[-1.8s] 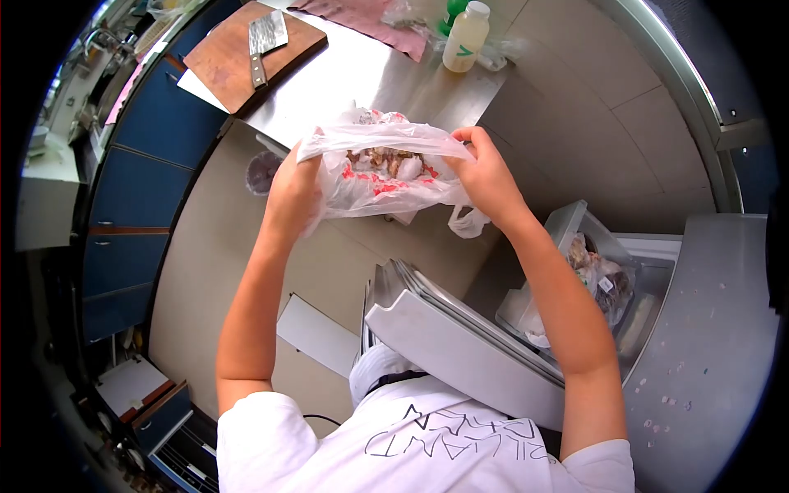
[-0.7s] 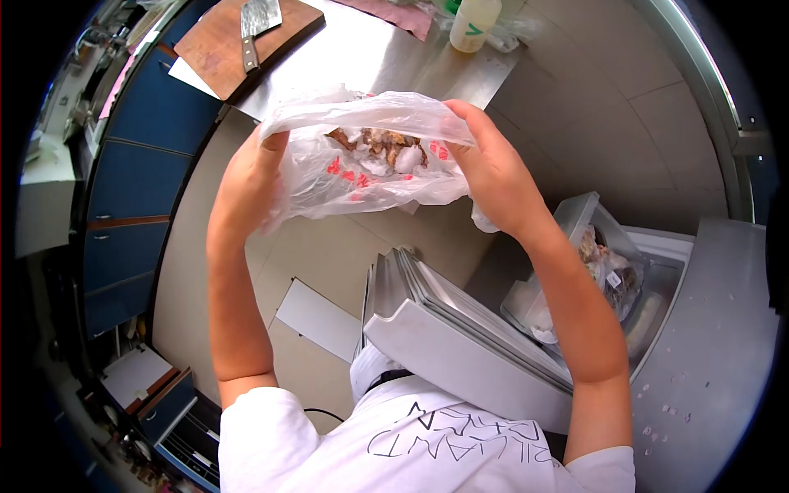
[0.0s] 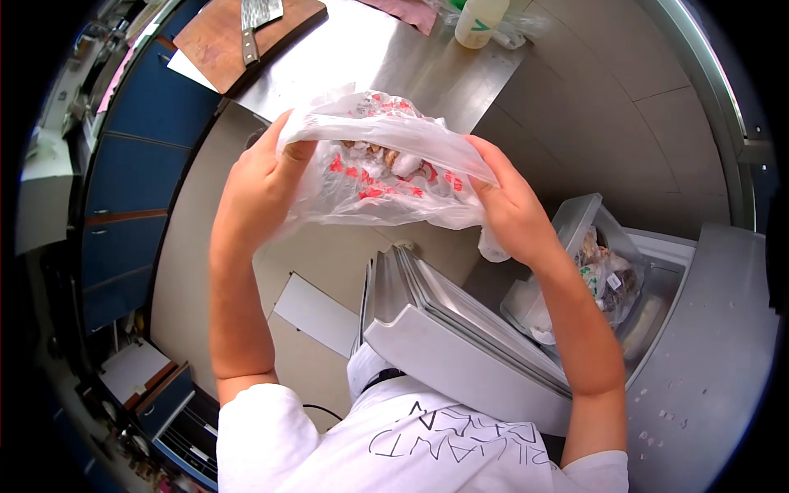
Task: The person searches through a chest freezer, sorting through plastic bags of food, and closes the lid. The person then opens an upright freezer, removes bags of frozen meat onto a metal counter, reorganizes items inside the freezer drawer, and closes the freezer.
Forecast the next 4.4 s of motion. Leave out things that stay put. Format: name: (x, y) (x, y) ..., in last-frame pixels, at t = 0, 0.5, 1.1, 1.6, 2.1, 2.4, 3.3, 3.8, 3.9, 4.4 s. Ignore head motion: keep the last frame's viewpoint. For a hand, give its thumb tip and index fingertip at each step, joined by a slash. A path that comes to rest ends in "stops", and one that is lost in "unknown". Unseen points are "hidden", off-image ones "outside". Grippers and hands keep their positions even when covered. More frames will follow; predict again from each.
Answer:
white plastic bag of food with red print: (382, 164) (403, 147) (437, 138) (433, 138) (499, 132) (458, 124) (513, 72) (591, 191) (600, 183) (671, 295)
left hand: (311, 126)/(308, 119) (358, 90)/(345, 103) (390, 64)/(385, 106) (395, 74)/(392, 116) (413, 168)/(394, 69) (436, 167)/(434, 115) (455, 42)/(467, 31) (612, 184)/(603, 170) (607, 150)/(613, 143) (682, 292)/(682, 281)
right hand: (471, 179)/(463, 145) (493, 164)/(480, 142) (507, 159)/(494, 142) (495, 170)/(501, 133) (503, 77)/(501, 57) (373, 198)/(359, 162) (529, 218)/(516, 203) (616, 215)/(604, 199) (639, 228)/(633, 197) (667, 292)/(678, 282)

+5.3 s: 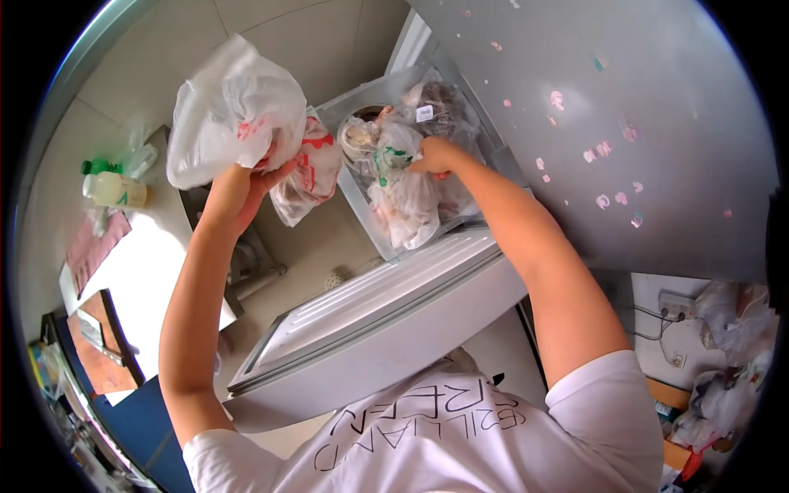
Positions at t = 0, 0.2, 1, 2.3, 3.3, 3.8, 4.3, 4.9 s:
white plastic bag of food with red print: (271, 142) (258, 150) (273, 156) (314, 157) (354, 169) (316, 169) (274, 193) (267, 187)
knotted plastic bag of food with green print: (399, 166) (399, 161) (387, 103) stops
crumpled translucent plastic bag: (454, 197) (454, 197) (439, 169) (443, 193) (462, 184) (454, 138) stops
left hand: (263, 132)/(268, 119) (249, 143)/(252, 130) (260, 143)/(270, 131) (304, 148)/(311, 135) (339, 178)/(348, 156) (299, 164)/(301, 145) (257, 198)/(266, 177) (248, 188)/(251, 169)
right hand: (412, 169)/(426, 163) (407, 146)/(417, 150) (432, 196)/(436, 178) (488, 219)/(482, 221) (466, 128)/(467, 126) (423, 188)/(421, 185) (418, 188)/(408, 152) (419, 190)/(415, 163)

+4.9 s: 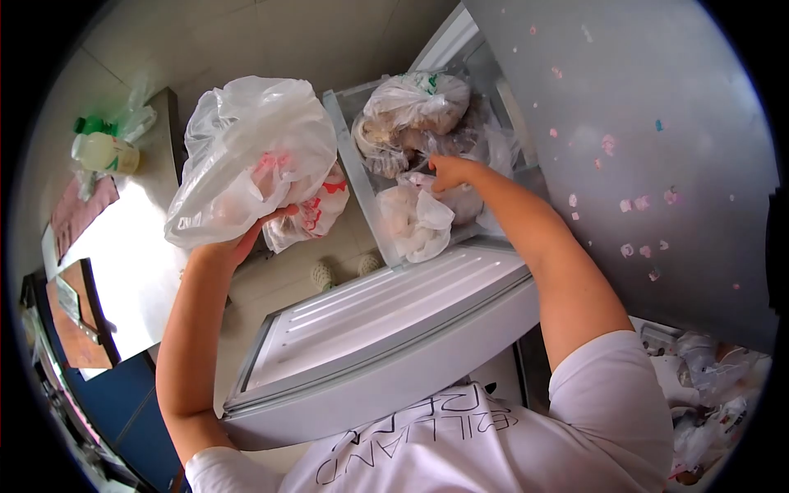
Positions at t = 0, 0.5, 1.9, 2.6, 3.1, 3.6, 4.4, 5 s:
white plastic bag of food with red print: (277, 176) (262, 186) (202, 236) (223, 224) (243, 216) (263, 180) (429, 183) (425, 188)
clear bag of red frozen meat: (446, 197) (435, 192) (460, 171) (494, 287) (447, 172) (426, 185) hidden hidden
left hand: (257, 175)/(261, 152) (254, 176)/(260, 148) (266, 175)/(272, 160) (275, 181)/(285, 168) (273, 176)/(281, 165) (278, 172)/(284, 166) (432, 158)/(407, 154) (396, 223)/(376, 215)
right hand: (432, 197)/(429, 167) (432, 205)/(433, 176) (555, 161)/(511, 126) (609, 222)/(572, 174) (455, 170)/(446, 135) (439, 193)/(435, 169) (482, 115)/(484, 100) (381, 184)/(364, 170)

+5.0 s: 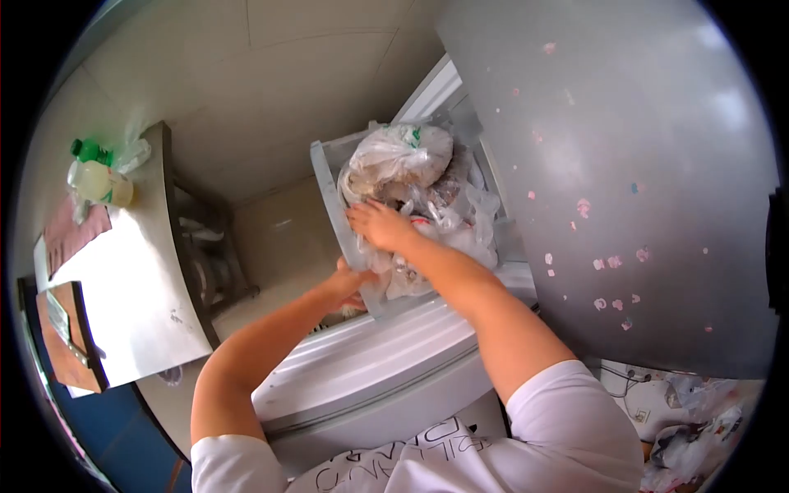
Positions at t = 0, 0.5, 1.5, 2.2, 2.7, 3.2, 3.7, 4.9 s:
knotted plastic bag of food with green print: (402, 155) (407, 152) (420, 175) (410, 178) (427, 186) (427, 186) (444, 175) (443, 173)
clear plastic freezer drawer: (407, 216) (416, 211) (417, 209) (411, 212) (415, 210) (437, 208) stops
left hand: (379, 276)/(361, 265) (405, 265)/(366, 258) (399, 264)/(367, 255) (399, 259)/(368, 253) (400, 238)/(369, 234) (446, 235)/(409, 226) (451, 248)/(398, 222) (442, 251)/(425, 252)
right hand: (365, 235)/(349, 221) (403, 153)/(416, 131) (436, 161)/(433, 157) (427, 171)/(426, 167) (413, 293)/(400, 262) (444, 201)/(454, 170) (436, 166)/(454, 151) (439, 186)/(464, 163)

